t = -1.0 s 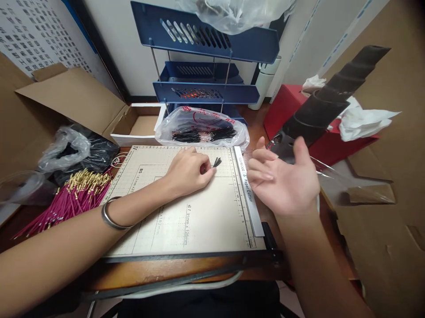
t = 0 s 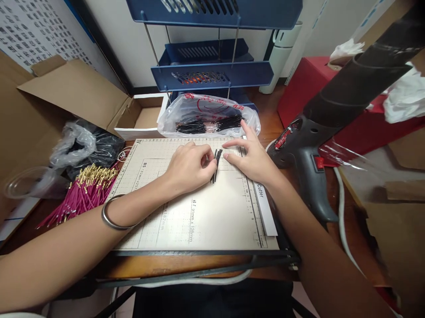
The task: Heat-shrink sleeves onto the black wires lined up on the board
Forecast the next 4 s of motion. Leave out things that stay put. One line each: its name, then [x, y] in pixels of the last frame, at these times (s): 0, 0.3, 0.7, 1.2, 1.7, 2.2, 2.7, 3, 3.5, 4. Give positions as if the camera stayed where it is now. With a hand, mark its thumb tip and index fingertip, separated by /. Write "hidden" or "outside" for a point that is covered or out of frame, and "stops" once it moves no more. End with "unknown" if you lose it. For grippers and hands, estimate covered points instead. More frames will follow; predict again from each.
left hand: [214, 162]/[210, 166] [215, 161]/[210, 164] [222, 163]/[210, 164] [215, 162]/[210, 164] [219, 167]/[211, 162] [212, 161]/[212, 160] [212, 163]/[214, 162] [212, 162]/[215, 159] [207, 170]/[209, 166] [197, 168]/[197, 174]
right hand: [223, 156]/[221, 149] [223, 157]/[221, 153] [226, 160]/[218, 155] [226, 158]/[220, 153] [227, 160]/[223, 159] [232, 157]/[226, 156] [229, 159]/[225, 155] [228, 160]/[224, 155] [234, 157]/[225, 151] [233, 152]/[226, 149]

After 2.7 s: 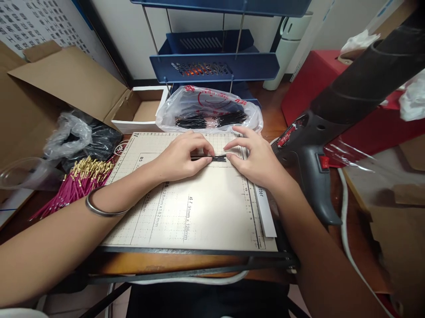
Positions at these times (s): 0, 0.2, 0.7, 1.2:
left hand: [210, 158]/[213, 157] [211, 157]/[214, 154] [205, 165]/[208, 161] [194, 163]/[195, 169]

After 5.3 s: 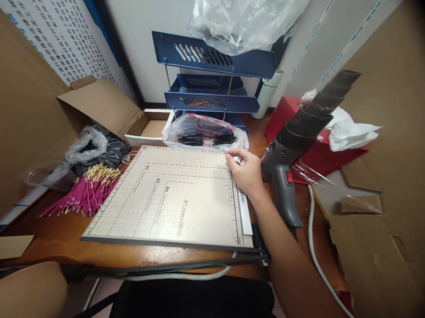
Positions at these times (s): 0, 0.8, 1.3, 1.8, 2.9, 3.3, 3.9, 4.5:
right hand: [228, 155]/[224, 157] [227, 156]/[223, 156] [227, 155]/[223, 157] [227, 155]/[223, 157] [232, 157]/[229, 152] [230, 174]/[225, 174] [231, 178]/[226, 179] [227, 175]/[226, 179]

